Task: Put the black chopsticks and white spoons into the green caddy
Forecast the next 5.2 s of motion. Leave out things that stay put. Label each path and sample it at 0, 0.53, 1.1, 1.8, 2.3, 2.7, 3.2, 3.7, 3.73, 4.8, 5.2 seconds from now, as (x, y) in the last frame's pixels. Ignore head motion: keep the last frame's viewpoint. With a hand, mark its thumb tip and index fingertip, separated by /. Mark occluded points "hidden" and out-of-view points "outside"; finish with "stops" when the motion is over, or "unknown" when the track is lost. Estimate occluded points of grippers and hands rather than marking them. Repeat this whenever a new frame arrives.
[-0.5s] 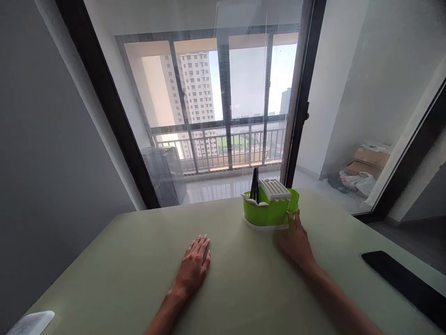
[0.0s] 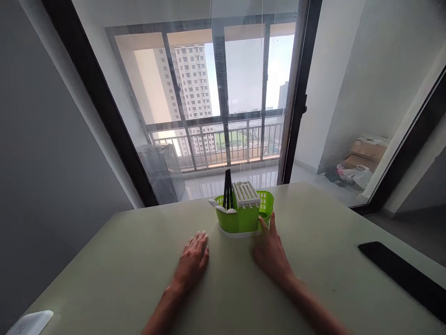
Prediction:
green plastic caddy: (243, 213) (235, 220) stops
bunch of black chopsticks: (228, 193) (228, 193) (225, 196) (232, 192) (224, 177) (176, 173) (127, 285) (132, 299) (132, 300) (151, 301) (151, 301)
bunch of white spoons: (222, 207) (222, 207) (222, 207) (222, 207) (222, 207) (222, 207) (222, 207) (222, 207) (222, 207) (222, 207) (229, 215)
left hand: (207, 249)/(210, 236) (198, 237)/(198, 230) (219, 183)/(216, 179) (223, 179)/(221, 179) (207, 160)/(204, 161) (158, 150)/(159, 151) (150, 238)/(149, 244) (149, 261)/(142, 262) (148, 262)/(141, 262) (219, 238)/(221, 214) (229, 222)/(229, 218)
right hand: (261, 246)/(261, 217) (257, 254)/(252, 224) stops

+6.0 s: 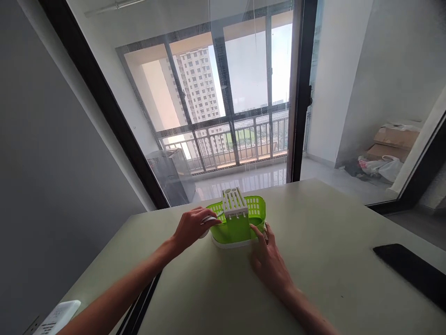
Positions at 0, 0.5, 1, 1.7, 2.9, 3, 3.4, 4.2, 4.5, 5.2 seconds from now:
bunch of white spoons: (210, 221) (214, 218) (207, 217) (207, 210) (167, 274) (168, 279) (174, 280) (183, 270) (182, 279) (178, 290)
left hand: (220, 222)/(216, 220) (225, 222)/(221, 221) (219, 219)/(214, 218) (215, 202)/(209, 202) (179, 254)/(173, 257) (182, 261)/(176, 263) (187, 264)/(182, 266) (196, 252)/(188, 257) (197, 260)/(187, 258) (196, 268)/(194, 255)

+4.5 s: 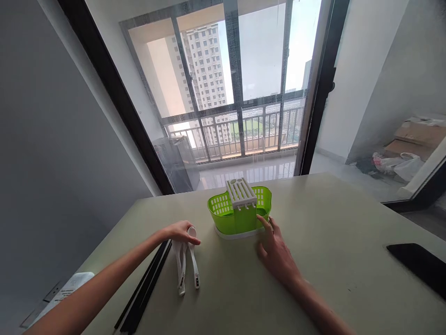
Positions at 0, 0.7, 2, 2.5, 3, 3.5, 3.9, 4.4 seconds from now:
green plastic caddy: (240, 211) (241, 211) (195, 202) (184, 204) stops
bunch of white spoons: (186, 261) (182, 270) (181, 264) stops
left hand: (201, 244)/(191, 242) (199, 251)/(198, 239) (193, 198)/(194, 188) (231, 232)/(232, 214) (256, 237)/(265, 241) (255, 240)/(264, 244) (254, 241)/(264, 244) (258, 258)/(265, 252)
right hand: (263, 243)/(259, 217) (264, 244)/(258, 218) (261, 242)/(260, 223) (255, 246)/(248, 240) (250, 254)/(247, 259) (248, 255)/(245, 260) (247, 256)/(245, 262) (254, 266)/(251, 273)

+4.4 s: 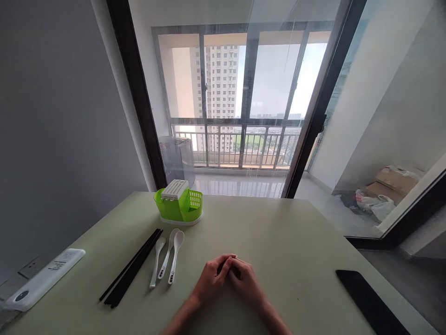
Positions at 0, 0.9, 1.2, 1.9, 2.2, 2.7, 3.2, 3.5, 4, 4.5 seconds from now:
left hand: (232, 261)/(240, 258) (218, 309)/(223, 301) (218, 310)/(222, 305) (219, 310)/(224, 305) (220, 311)/(224, 304) (220, 310)/(225, 303) (219, 310)/(223, 304) (218, 311)/(222, 305) (221, 313)/(225, 307) (222, 315)/(227, 309)
right hand: (229, 268)/(225, 274) (243, 293)/(237, 295) (244, 295)/(238, 296) (246, 295)/(238, 294) (247, 295)/(239, 294) (247, 295)/(239, 294) (246, 295)/(237, 295) (244, 295)/(236, 296) (246, 294)/(238, 294) (246, 294)/(239, 292)

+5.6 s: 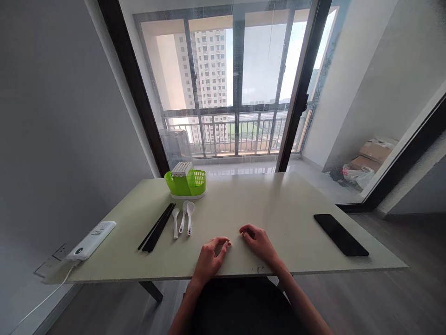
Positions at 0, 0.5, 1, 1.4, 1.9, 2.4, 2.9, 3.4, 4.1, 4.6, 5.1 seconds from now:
left hand: (229, 244)/(232, 242) (229, 243)/(232, 242) (229, 243)/(233, 242) (226, 241)/(230, 239) (228, 242)/(232, 240) (230, 243)/(233, 242) (229, 244)/(233, 243) (229, 244)/(232, 243) (221, 240)/(225, 238) (162, 233)/(151, 226) (158, 234)/(150, 230)

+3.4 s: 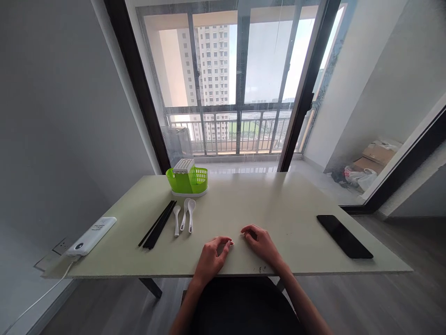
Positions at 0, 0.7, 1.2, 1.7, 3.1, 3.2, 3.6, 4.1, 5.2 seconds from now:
bunch of black chopsticks: (157, 224) (157, 224) (161, 222) (160, 224) (210, 214) (214, 216) (218, 221) (223, 223) (223, 228)
left hand: (231, 243)/(234, 241) (223, 238)/(227, 236) (163, 230)/(152, 222) (159, 230)/(151, 227) (207, 223)/(205, 224) (213, 225)/(210, 225) (216, 230)/(213, 227) (221, 232)/(219, 227) (194, 215)/(175, 209)

